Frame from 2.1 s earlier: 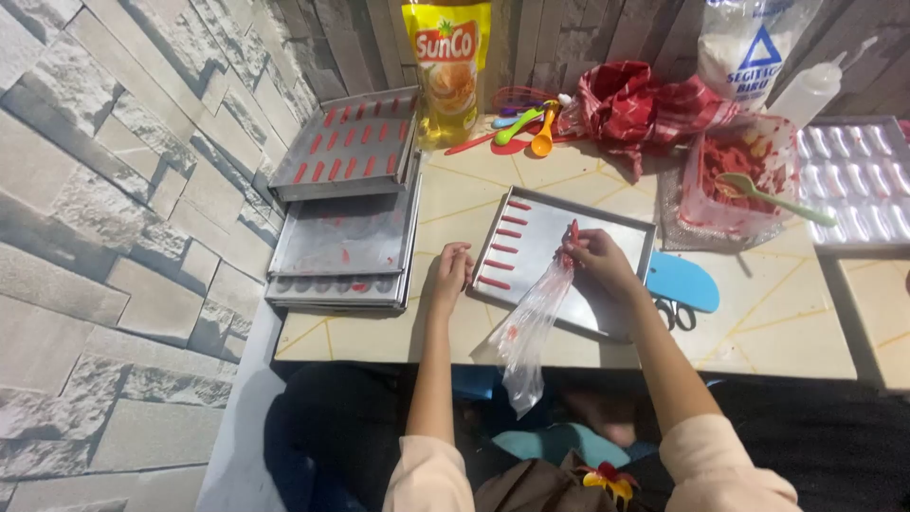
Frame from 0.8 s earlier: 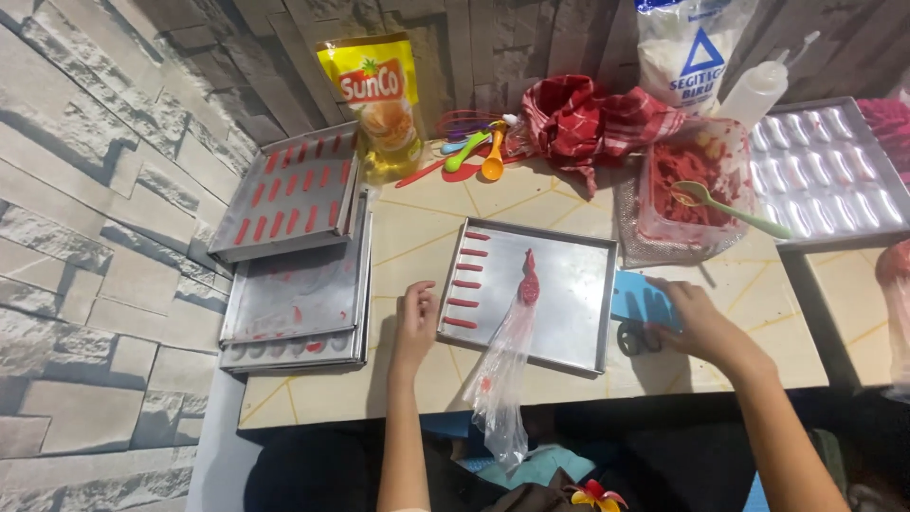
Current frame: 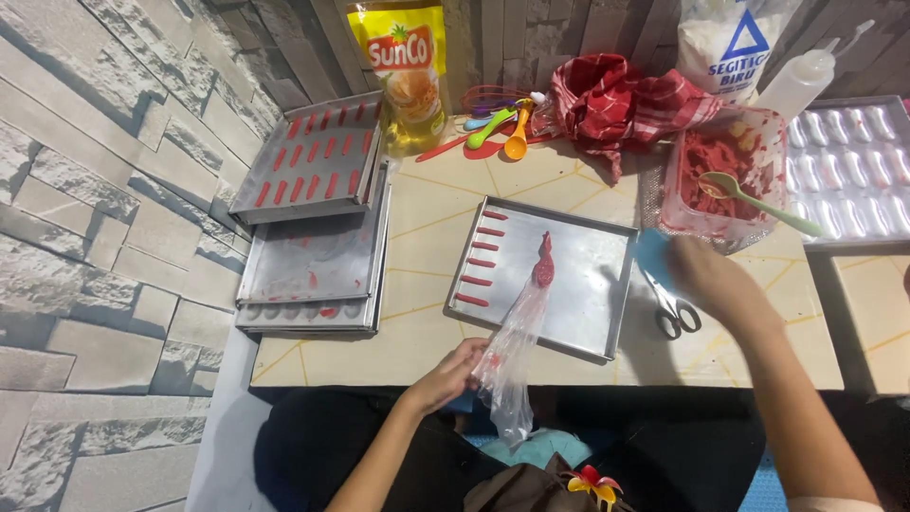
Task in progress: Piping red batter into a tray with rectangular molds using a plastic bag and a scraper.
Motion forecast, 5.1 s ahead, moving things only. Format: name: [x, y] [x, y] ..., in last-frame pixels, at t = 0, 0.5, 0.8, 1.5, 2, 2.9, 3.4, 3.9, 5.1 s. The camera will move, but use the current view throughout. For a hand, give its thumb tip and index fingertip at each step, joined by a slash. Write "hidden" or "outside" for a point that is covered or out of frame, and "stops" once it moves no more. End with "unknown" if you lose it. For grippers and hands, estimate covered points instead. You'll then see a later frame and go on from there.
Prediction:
clear plastic piping bag with red batter: [518, 334] [550, 335] [550, 321] [542, 321] [550, 314] [543, 334] [534, 325] [540, 322] [541, 318]
blue plastic scraper: [655, 256] [542, 297] [547, 281] [553, 317] [546, 308] [542, 287] [554, 261] [530, 308] [540, 299]
left hand: [480, 354]/[493, 347] [529, 357]/[534, 360] [544, 353]/[563, 358] [536, 358]/[542, 362] [546, 359]/[553, 378] [541, 382]/[536, 403] [528, 379]/[529, 379] [543, 386]/[534, 389] [541, 362]/[558, 372]
right hand: [668, 272]/[681, 267] [565, 300]/[545, 292] [586, 312]/[557, 279] [586, 326]/[547, 298] [571, 332]/[549, 309] [564, 304]/[545, 288] [579, 282]/[569, 262] [556, 339]/[535, 310] [577, 321]/[533, 287]

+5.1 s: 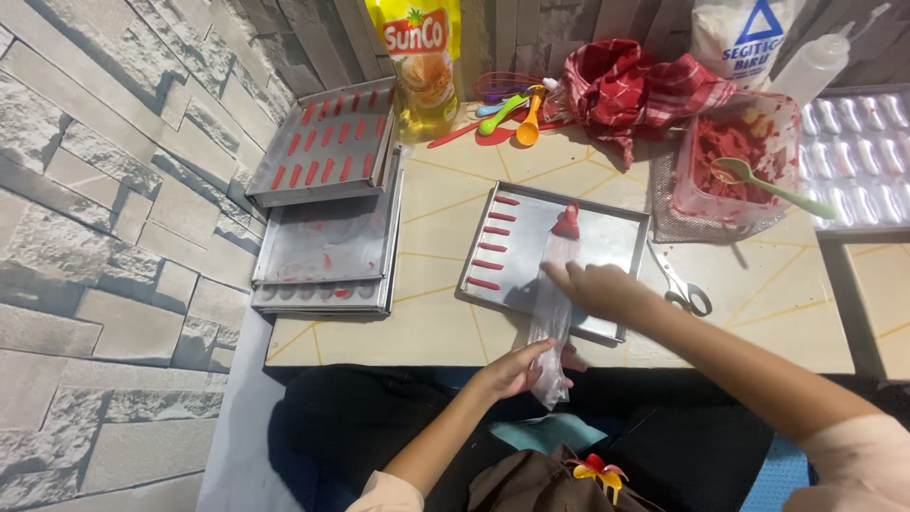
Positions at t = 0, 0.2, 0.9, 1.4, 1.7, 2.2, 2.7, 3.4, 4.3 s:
clear plastic piping bag with red batter: [555, 299] [559, 282] [558, 294] [561, 295] [573, 288] [568, 294] [574, 299] [559, 308] [546, 289]
blue plastic scraper: [555, 279] [546, 302] [556, 266] [578, 230] [554, 300] [581, 247] [582, 233] hidden [546, 242]
left hand: [554, 340]/[570, 352] [554, 347]/[573, 351] [561, 348]/[564, 355] [562, 345]/[561, 334] [569, 331]/[573, 352] [561, 344]/[571, 333] [562, 350]/[575, 337] [565, 345]/[579, 343] [561, 325]/[564, 337]
right hand: [591, 301]/[547, 267] [573, 344]/[531, 305] [563, 294]/[541, 269] [578, 236]/[576, 211] [614, 338]/[550, 290] [592, 263]/[570, 251] [605, 253]/[584, 222] [586, 289]/[556, 275] [566, 269]/[540, 251]

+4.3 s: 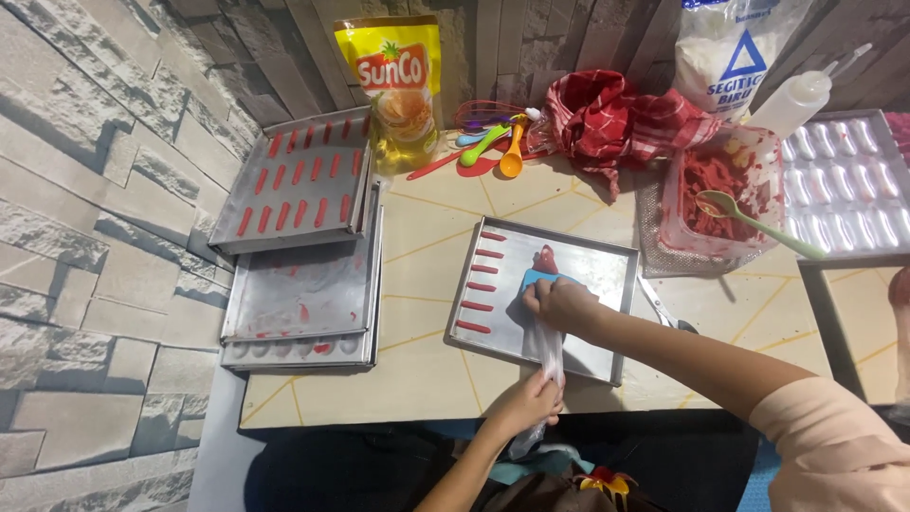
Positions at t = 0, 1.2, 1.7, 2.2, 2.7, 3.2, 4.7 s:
clear plastic piping bag with red batter: [545, 341] [539, 340] [540, 340] [549, 339] [551, 338] [582, 364] [607, 382]
blue plastic scraper: [539, 282] [535, 277] [533, 274] [595, 292] [671, 313] [688, 318] [688, 318]
left hand: [563, 381]/[566, 392] [550, 383]/[553, 388] [551, 384]/[547, 393] [554, 388]/[562, 390] [568, 376]/[571, 385] [591, 416]/[599, 409] [455, 282]/[443, 289]
right hand: [558, 306]/[531, 289] [544, 295]/[527, 281] [546, 290]/[527, 278] [581, 290]/[544, 264] [669, 348]/[662, 310] [586, 293]/[554, 301] [596, 312]/[579, 298]

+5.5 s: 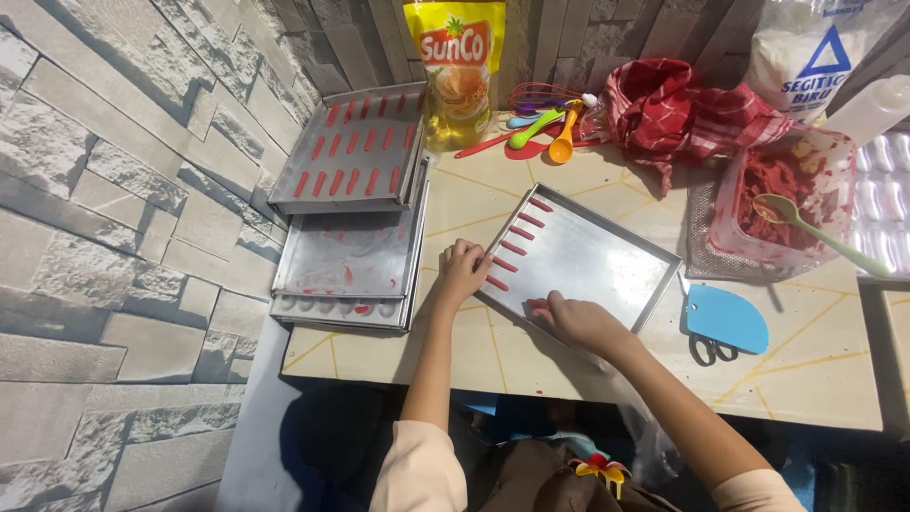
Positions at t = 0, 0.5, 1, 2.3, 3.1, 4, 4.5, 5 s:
clear plastic piping bag with red batter: [611, 373] [611, 374] [594, 358] [593, 359] [599, 362] [612, 361] [617, 363] [633, 363]
right hand: [535, 312]/[552, 313] [541, 313]/[544, 310] [532, 317]/[545, 310] [535, 314]/[546, 312] [540, 318]/[550, 315] [547, 322]/[554, 321] [554, 325]/[561, 327] [557, 332]/[564, 330]

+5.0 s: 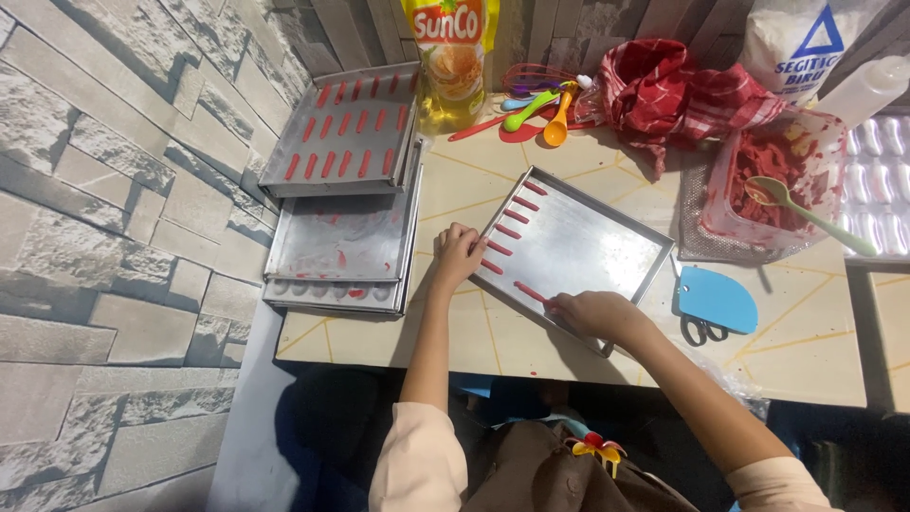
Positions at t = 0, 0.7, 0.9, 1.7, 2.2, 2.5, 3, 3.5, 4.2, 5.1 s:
clear plastic piping bag with red batter: [626, 341] [625, 338] [626, 336] [617, 320] [643, 309] [643, 310] [652, 311] [659, 313] [667, 315] [659, 329]
right hand: [551, 312]/[558, 310] [569, 290]/[578, 281] [574, 290]/[581, 279] [550, 277]/[563, 276] [533, 274]/[551, 274] [535, 276]/[549, 275] [547, 279]/[558, 281] [548, 280]/[560, 287] [559, 289]/[566, 291] [614, 259]/[609, 260]

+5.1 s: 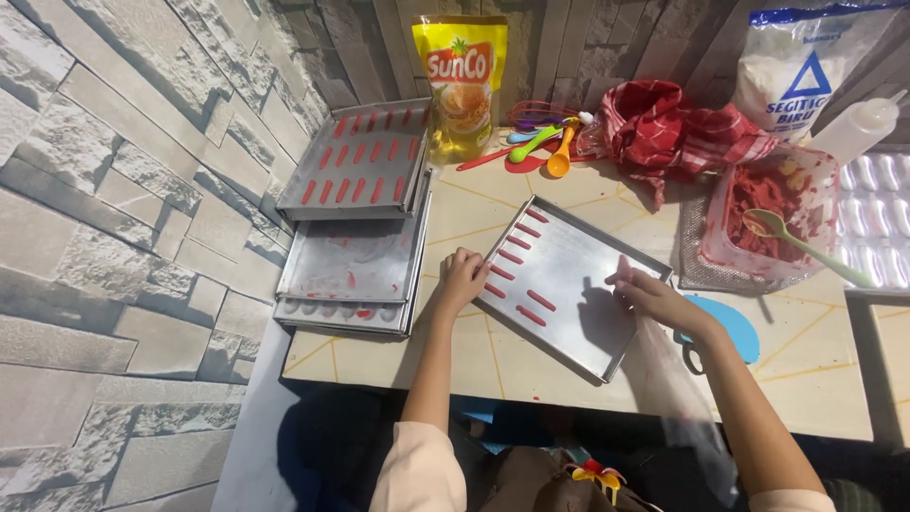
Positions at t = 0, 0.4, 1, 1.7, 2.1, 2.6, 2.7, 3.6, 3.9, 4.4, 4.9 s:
clear plastic piping bag with red batter: [657, 356] [647, 340] [642, 344] [641, 345] [636, 345] [662, 328] [666, 328] [663, 315] [665, 312] [668, 310] [674, 310]
right hand: [612, 286]/[608, 286] [592, 277]/[597, 276] [608, 276]/[608, 283] [599, 256]/[589, 265] [583, 278]/[590, 279] [570, 287]/[573, 287] [564, 287]/[568, 285] [558, 288]/[567, 286] [564, 289]/[567, 286] [564, 292]/[563, 285] [572, 292]/[571, 290]

